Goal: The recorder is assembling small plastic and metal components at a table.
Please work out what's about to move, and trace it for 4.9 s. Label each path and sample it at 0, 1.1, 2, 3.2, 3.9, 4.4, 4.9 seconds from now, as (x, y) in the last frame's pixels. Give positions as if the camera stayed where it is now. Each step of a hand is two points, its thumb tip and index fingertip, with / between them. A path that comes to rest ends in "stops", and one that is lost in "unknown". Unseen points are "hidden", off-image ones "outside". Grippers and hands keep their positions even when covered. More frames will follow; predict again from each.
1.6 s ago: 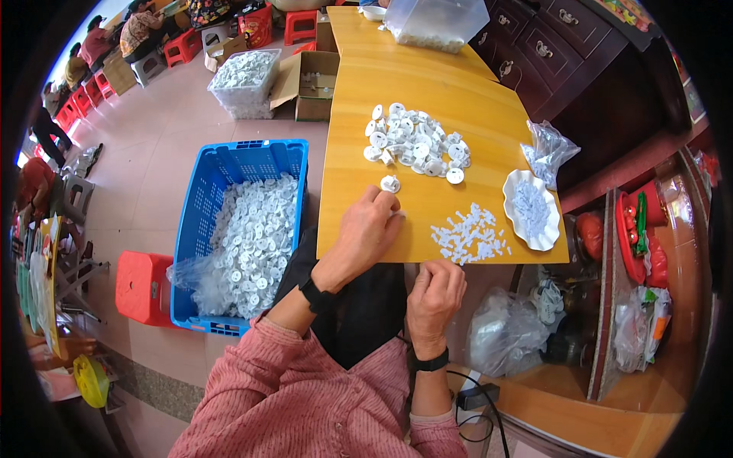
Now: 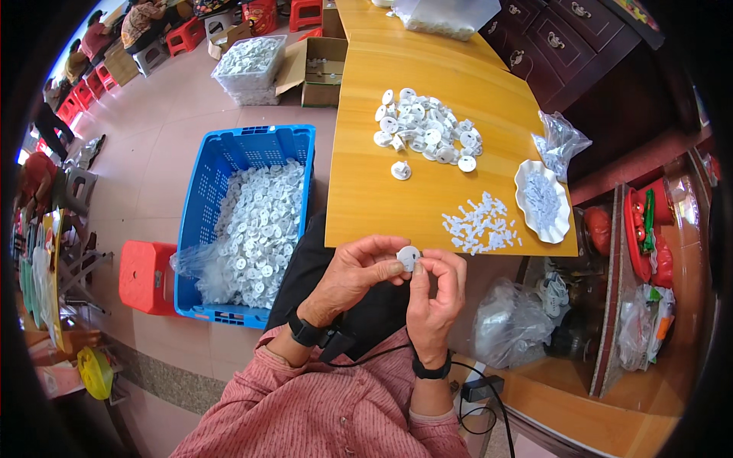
white plastic disc: (408, 258) (401, 261) (394, 264) (392, 271) (388, 266) hidden hidden
left hand: (397, 266)/(406, 244) (396, 260)/(405, 251) (389, 253)/(400, 252) (389, 257)/(398, 257) (377, 254)/(391, 251) (259, 206)/(260, 202) (381, 185)/(378, 173)
right hand: (419, 267)/(424, 263) (407, 268)/(414, 266) (406, 268)/(412, 267) (399, 265)/(407, 268) (396, 269)/(404, 268) (398, 274)/(404, 275) (427, 269)/(432, 269)

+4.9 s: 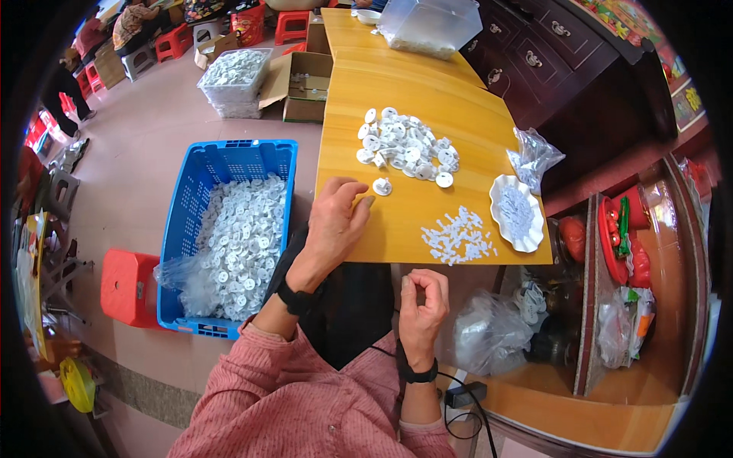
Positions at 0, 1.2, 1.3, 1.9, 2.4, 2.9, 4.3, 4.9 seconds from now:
white plastic disc: (383, 187) (372, 230) (372, 231) (370, 246) (374, 269) stops
left hand: (365, 200)/(362, 188) (370, 232)/(371, 226) (368, 233)/(370, 227) (371, 257)/(370, 234) (358, 263)/(375, 253) (359, 266)/(374, 256) unknown
right hand: (408, 279)/(413, 279) (420, 257)/(426, 243) (415, 259)/(423, 245) (405, 266)/(407, 263) (394, 277)/(398, 276) (385, 280)/(390, 276) (380, 282)/(385, 279) (380, 279)/(385, 279)

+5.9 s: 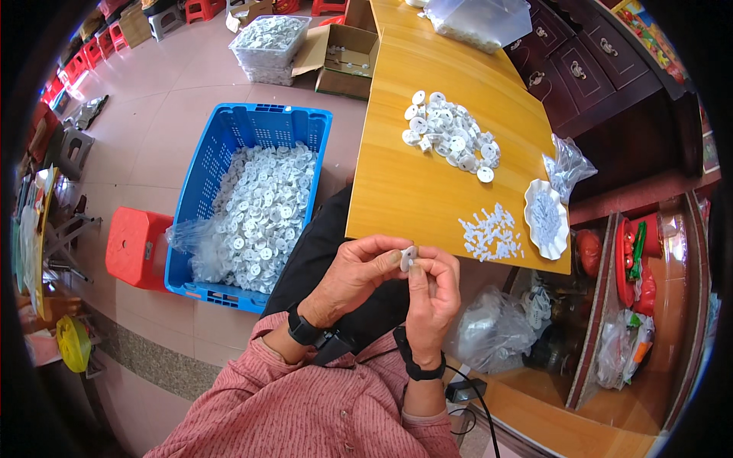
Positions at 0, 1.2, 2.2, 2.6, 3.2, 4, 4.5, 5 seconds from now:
white plastic disc: (426, 144) (426, 144) (426, 144) (426, 144) (426, 144) (409, 179) (371, 225) (381, 233)
left hand: (393, 254)/(407, 243) (272, 196)/(273, 187) (347, 221)/(351, 214) (348, 221)/(352, 214) (350, 224)/(353, 215) (365, 225)/(366, 213) (372, 221)/(374, 209) (377, 231)/(384, 214)
right hand: (415, 267)/(416, 267) (411, 267)/(414, 268) (458, 240)/(466, 227) (458, 241)/(460, 230) (432, 188)/(439, 159) (422, 202)/(414, 188) (401, 258)/(401, 246) (446, 258)/(449, 236)

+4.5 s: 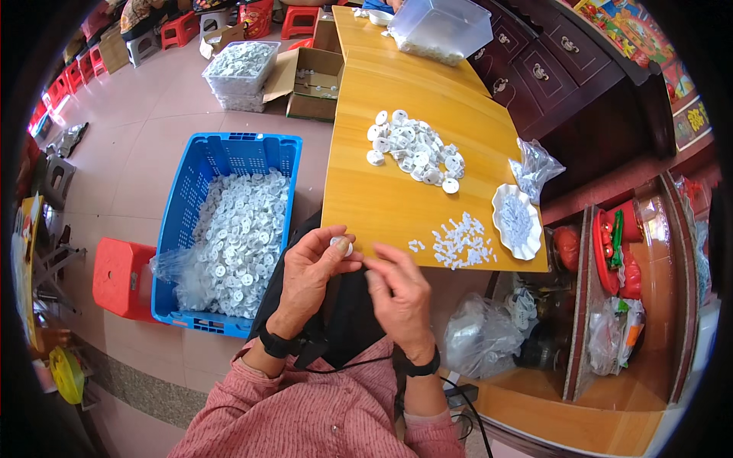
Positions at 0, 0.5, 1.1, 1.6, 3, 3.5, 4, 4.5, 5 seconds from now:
white plastic disc: (341, 245) (351, 252) (358, 257) (359, 259) (363, 277) stops
left hand: (343, 241)/(345, 228) (349, 250)/(354, 233) (350, 255)/(362, 236) (354, 259)/(364, 239) (367, 295)/(375, 270) (365, 288)/(371, 261) stops
right hand: (374, 274)/(373, 263) (420, 271)/(420, 249) (415, 268)/(417, 263) (404, 268)/(410, 266) (379, 279)/(386, 276) (376, 281)/(382, 278) (378, 277)/(383, 278) (373, 278)/(379, 277) (375, 275)/(373, 277)

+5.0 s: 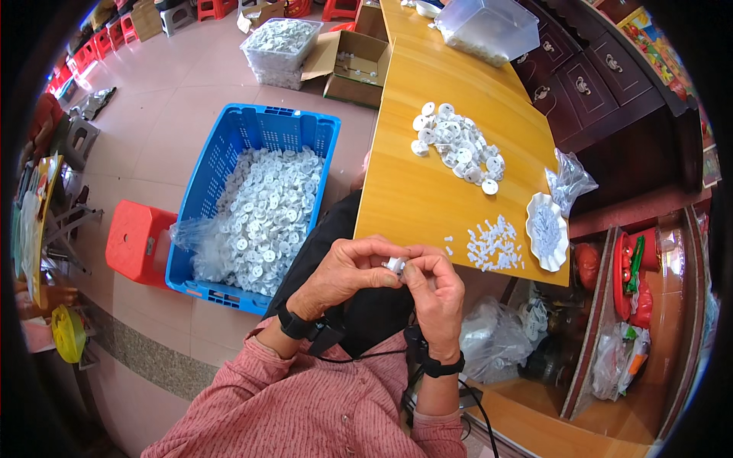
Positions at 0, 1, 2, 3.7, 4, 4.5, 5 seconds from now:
white plastic disc: (395, 266) (373, 218) hidden hidden hidden hidden hidden
white plastic disc: (419, 148) (419, 148) (419, 148) (420, 206) (432, 247) (424, 282) (417, 295)
small white plastic pin: (449, 251) (449, 251) (447, 250) hidden (450, 275) (438, 292) hidden
left hand: (395, 279)/(405, 253) (369, 224)/(380, 204) (273, 203)/(269, 198) (417, 207)/(415, 195) (415, 238)/(426, 228) (399, 268)/(417, 259) (396, 280)/(412, 267)
right hand: (408, 266)/(406, 268) (412, 278)/(409, 275) (452, 265)/(454, 252) (445, 265)/(447, 260) (440, 275)/(450, 261) (428, 285)/(443, 268) (421, 292)/(433, 276)

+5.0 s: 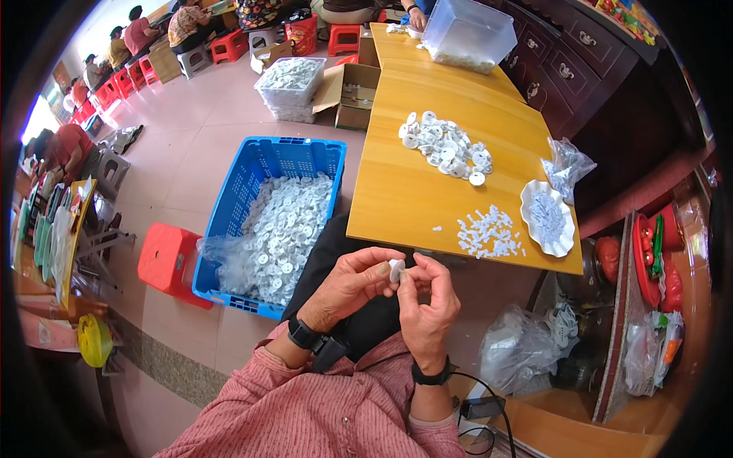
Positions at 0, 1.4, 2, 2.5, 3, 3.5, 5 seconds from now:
white plastic disc: (396, 271) (367, 265) hidden hidden hidden hidden hidden
white plastic disc: (410, 141) (410, 141) (410, 141) (410, 141) (410, 144) (397, 169) (385, 248)
left hand: (383, 265)/(400, 255) (361, 262)/(375, 254) (289, 217)/(295, 213) (370, 162)/(366, 154) (406, 155)/(412, 136) (397, 175)/(394, 166) (374, 249)/(387, 238)
right hand: (407, 276)/(416, 257) (380, 267)/(383, 272) (389, 262)/(392, 266) (426, 258)/(429, 259) (431, 253)/(441, 232) (432, 258)/(437, 245) (399, 253)/(400, 247)

